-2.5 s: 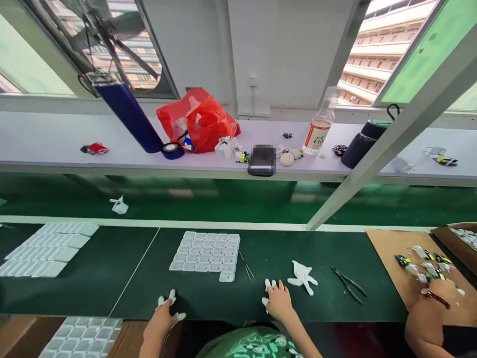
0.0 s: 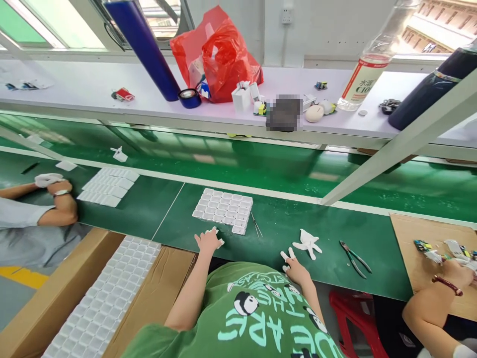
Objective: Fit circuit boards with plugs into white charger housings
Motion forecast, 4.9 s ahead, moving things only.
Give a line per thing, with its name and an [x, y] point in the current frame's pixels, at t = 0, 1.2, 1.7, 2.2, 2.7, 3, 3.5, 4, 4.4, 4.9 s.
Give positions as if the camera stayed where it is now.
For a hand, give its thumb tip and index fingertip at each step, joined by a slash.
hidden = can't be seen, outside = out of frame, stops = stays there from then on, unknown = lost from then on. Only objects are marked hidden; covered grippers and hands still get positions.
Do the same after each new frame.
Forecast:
white cloth glove: [308, 243] [308, 243] [308, 243] [308, 243] [308, 243] [308, 243] [307, 242] [281, 223] [281, 228] [314, 277]
left hand: [220, 239]/[215, 233] [216, 244]/[204, 241] stops
right hand: [283, 269]/[283, 259] [296, 266]/[302, 266] [295, 267]/[302, 268] [295, 268]/[302, 268] [295, 268]/[302, 268] [295, 268]/[301, 267] [301, 252]/[305, 248] [277, 230]/[279, 227] [274, 236]/[277, 233] [305, 280]/[309, 283]

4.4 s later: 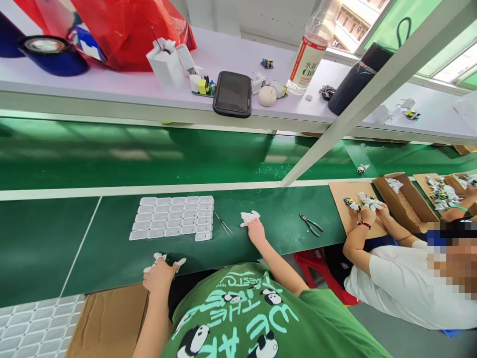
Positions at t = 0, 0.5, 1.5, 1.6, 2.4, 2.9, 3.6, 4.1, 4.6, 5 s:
white cloth glove: [249, 218] [285, 251] [300, 268] [300, 267] [268, 195] [302, 267] [295, 211] [306, 281] [294, 209] [301, 283]
right hand: [244, 227]/[246, 223] [279, 256]/[282, 256] [293, 265]/[296, 269] [292, 263]/[296, 267] [258, 202]/[262, 198] [298, 261]/[302, 261] [285, 217]/[289, 214] [300, 279]/[303, 280] [286, 216]/[290, 213] [296, 266]/[301, 266]

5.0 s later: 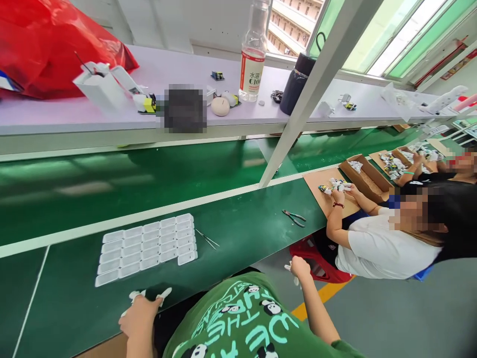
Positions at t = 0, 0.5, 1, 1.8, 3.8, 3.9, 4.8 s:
white cloth glove: [294, 272] [269, 220] [263, 221] stops
metal tweezers: [207, 239] [207, 239] [206, 237] [224, 231] [236, 234] hidden hidden
left hand: [157, 291]/[144, 300] [160, 288]/[145, 296] [159, 287]/[148, 293] stops
right hand: [288, 259]/[292, 257] [259, 228]/[262, 223] [215, 249]/[218, 241] [225, 241]/[229, 235] [244, 232]/[245, 232] unknown

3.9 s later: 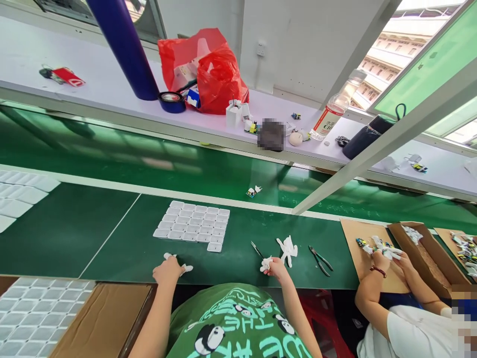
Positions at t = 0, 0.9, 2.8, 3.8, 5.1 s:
left hand: [182, 264]/[173, 263] [182, 264]/[174, 263] [185, 258]/[178, 254] unknown

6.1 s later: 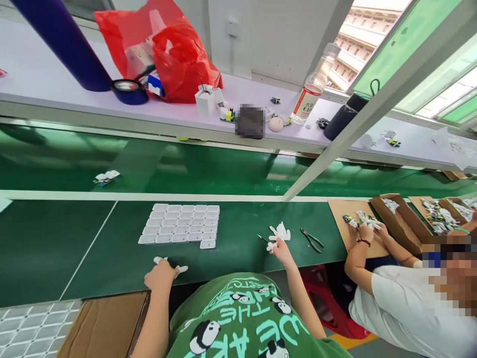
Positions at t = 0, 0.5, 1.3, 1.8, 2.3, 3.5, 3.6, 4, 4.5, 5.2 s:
metal tweezers: [264, 240] [263, 239] [261, 230] [265, 224] [266, 221] [267, 223] [267, 221] [269, 219] [261, 220] [260, 222]
right hand: [269, 239]/[268, 239] [268, 237]/[265, 241] [272, 233]/[269, 235] [278, 227]/[274, 229] [283, 224]/[277, 230] [271, 228]/[271, 233] [272, 227]/[271, 233] [276, 224]/[275, 232] [266, 232]/[264, 229] [280, 223]/[273, 228]

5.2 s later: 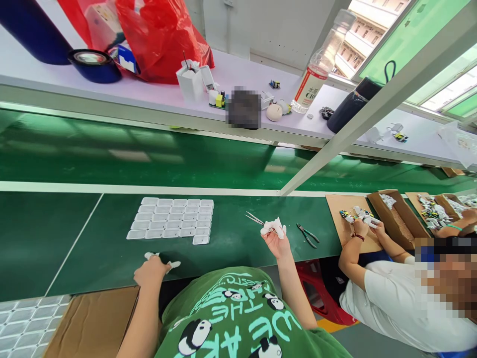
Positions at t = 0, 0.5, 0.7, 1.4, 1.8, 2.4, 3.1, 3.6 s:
metal tweezers: [255, 219] [256, 218] [256, 220] [255, 219] [253, 220] [263, 214] [274, 213] [290, 229]
right hand: [276, 220]/[269, 225] [279, 220]/[273, 228] [279, 221]/[275, 232] [276, 221]/[273, 231] [272, 222]/[268, 231] [277, 220]/[269, 235] [298, 241]/[281, 253] [341, 274]/[297, 276]

